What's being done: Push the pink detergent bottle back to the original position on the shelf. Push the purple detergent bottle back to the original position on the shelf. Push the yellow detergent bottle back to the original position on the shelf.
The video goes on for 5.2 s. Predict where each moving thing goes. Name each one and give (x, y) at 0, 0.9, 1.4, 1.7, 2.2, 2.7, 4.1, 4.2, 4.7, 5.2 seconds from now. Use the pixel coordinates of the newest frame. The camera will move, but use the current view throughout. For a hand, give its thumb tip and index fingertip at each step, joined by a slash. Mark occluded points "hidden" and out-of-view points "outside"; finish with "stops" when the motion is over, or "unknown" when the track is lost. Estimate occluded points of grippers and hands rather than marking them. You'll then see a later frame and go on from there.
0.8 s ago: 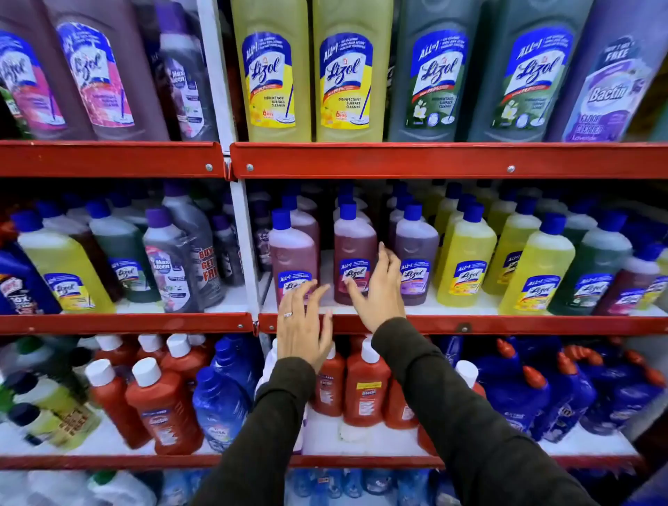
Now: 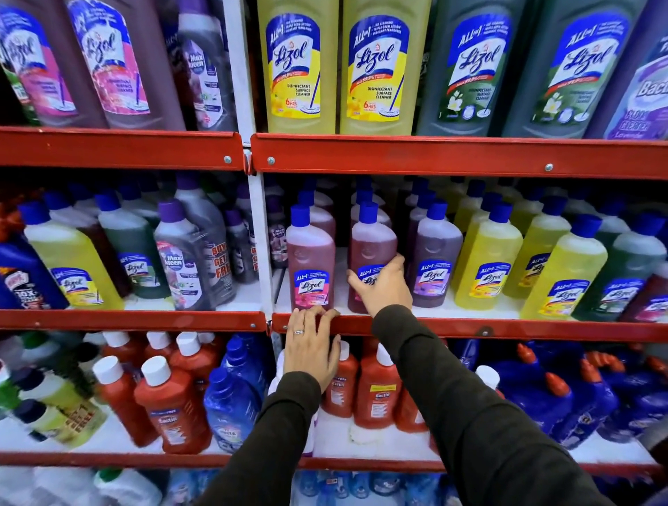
yellow detergent bottle with blue cap: (488, 261) (488, 261) (488, 261) (488, 261) (488, 261) (490, 262) (503, 268) stops
left hand: (335, 339)/(330, 318) (334, 344)/(329, 318) (333, 347)/(325, 318) (334, 347)/(324, 318) (336, 347)/(328, 319) (335, 350)/(327, 320) (504, 276)/(476, 265) (496, 281)/(474, 268) (445, 286)/(437, 270) (440, 274)/(415, 259)
right hand: (345, 271)/(389, 259) (405, 263)/(459, 260) (408, 274)/(450, 266) (410, 282)/(453, 271) (481, 260)/(527, 263) (460, 282)/(503, 276) (529, 281)/(511, 273) (529, 281)/(513, 271) (511, 286)/(490, 275) (478, 280)/(465, 265)

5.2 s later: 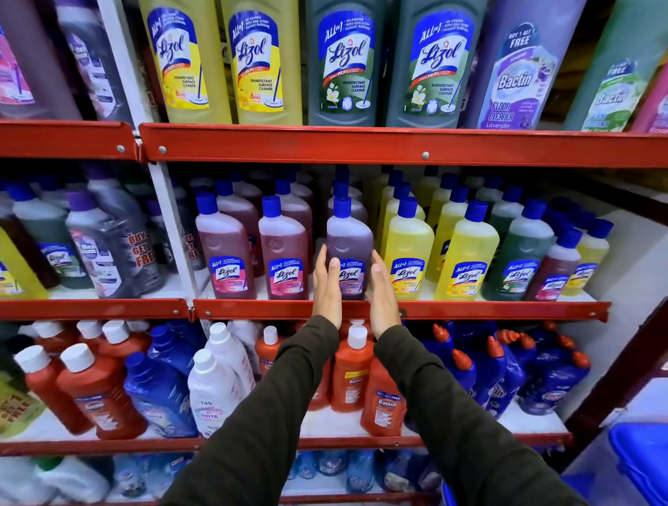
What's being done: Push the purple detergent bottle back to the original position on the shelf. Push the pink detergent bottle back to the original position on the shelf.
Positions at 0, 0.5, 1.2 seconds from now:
left hand: (337, 257)/(325, 245) (305, 269)/(307, 253) (261, 254)/(259, 236)
right hand: (373, 262)/(371, 250) (370, 268)/(357, 264) (306, 257)/(304, 250)

